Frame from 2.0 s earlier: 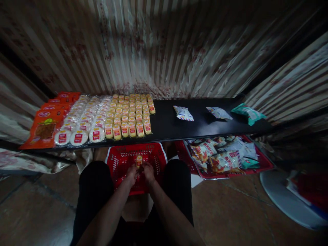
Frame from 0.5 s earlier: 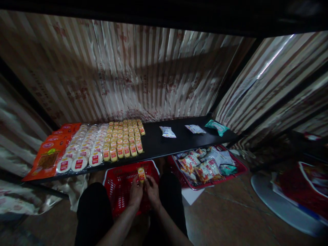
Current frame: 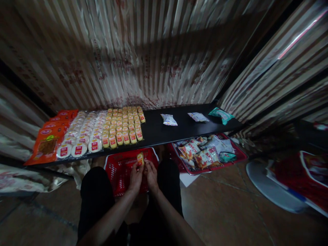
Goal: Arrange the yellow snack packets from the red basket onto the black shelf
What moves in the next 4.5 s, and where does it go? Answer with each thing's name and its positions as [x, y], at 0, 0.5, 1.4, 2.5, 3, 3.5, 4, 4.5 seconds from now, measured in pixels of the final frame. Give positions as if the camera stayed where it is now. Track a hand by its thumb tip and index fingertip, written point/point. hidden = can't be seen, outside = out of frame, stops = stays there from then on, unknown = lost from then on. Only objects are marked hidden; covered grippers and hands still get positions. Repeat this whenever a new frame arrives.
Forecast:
yellow snack packet with red label: [140, 160] [140, 161] [142, 161] [145, 159] [148, 157] [147, 157] [147, 156] [148, 154]
left hand: [144, 165]/[141, 162] [141, 165]/[143, 166] [139, 164]/[142, 162] [143, 168]/[142, 162] [146, 166]/[144, 160] [147, 164]/[145, 161] [147, 162]/[145, 160] [148, 159]/[146, 159]
right hand: [147, 163]/[144, 161] [148, 162]/[144, 162] [149, 162]/[145, 161] [144, 164]/[143, 163] [149, 161]/[147, 158] [151, 161]/[149, 158] [149, 162]/[149, 156] [152, 158]/[149, 155]

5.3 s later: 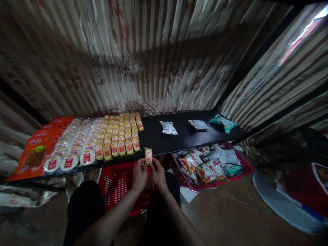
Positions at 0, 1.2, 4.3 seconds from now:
yellow snack packet with red label: [149, 156] [148, 139] [142, 130]
left hand: [144, 165]/[146, 160] [148, 144]/[147, 141] [149, 134]/[147, 128]
right hand: [151, 163]/[150, 157] [150, 145]/[150, 141] [147, 127]/[145, 125]

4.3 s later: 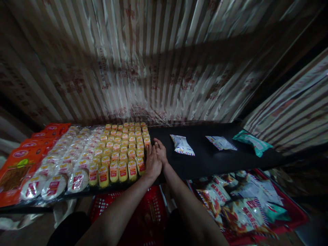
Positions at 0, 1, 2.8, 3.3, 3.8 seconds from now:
right hand: [155, 142]/[153, 138] [155, 131]/[149, 131] unknown

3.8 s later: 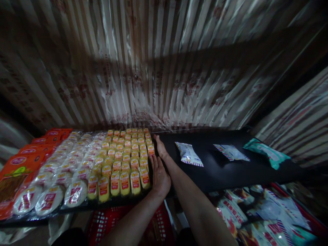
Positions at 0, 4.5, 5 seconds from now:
yellow snack packet with red label: hidden [129, 244] [138, 242]
left hand: [164, 170]/[158, 158] [125, 245]/[126, 238] outside

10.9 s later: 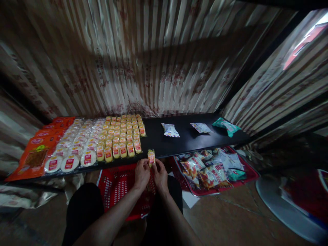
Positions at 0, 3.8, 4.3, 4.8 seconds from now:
yellow snack packet with red label: [151, 157] [143, 135] stops
left hand: [148, 166]/[150, 162] [149, 137]/[151, 136] unknown
right hand: [154, 163]/[153, 160] [149, 133]/[144, 133] [148, 131]/[144, 130] [149, 128]/[144, 128]

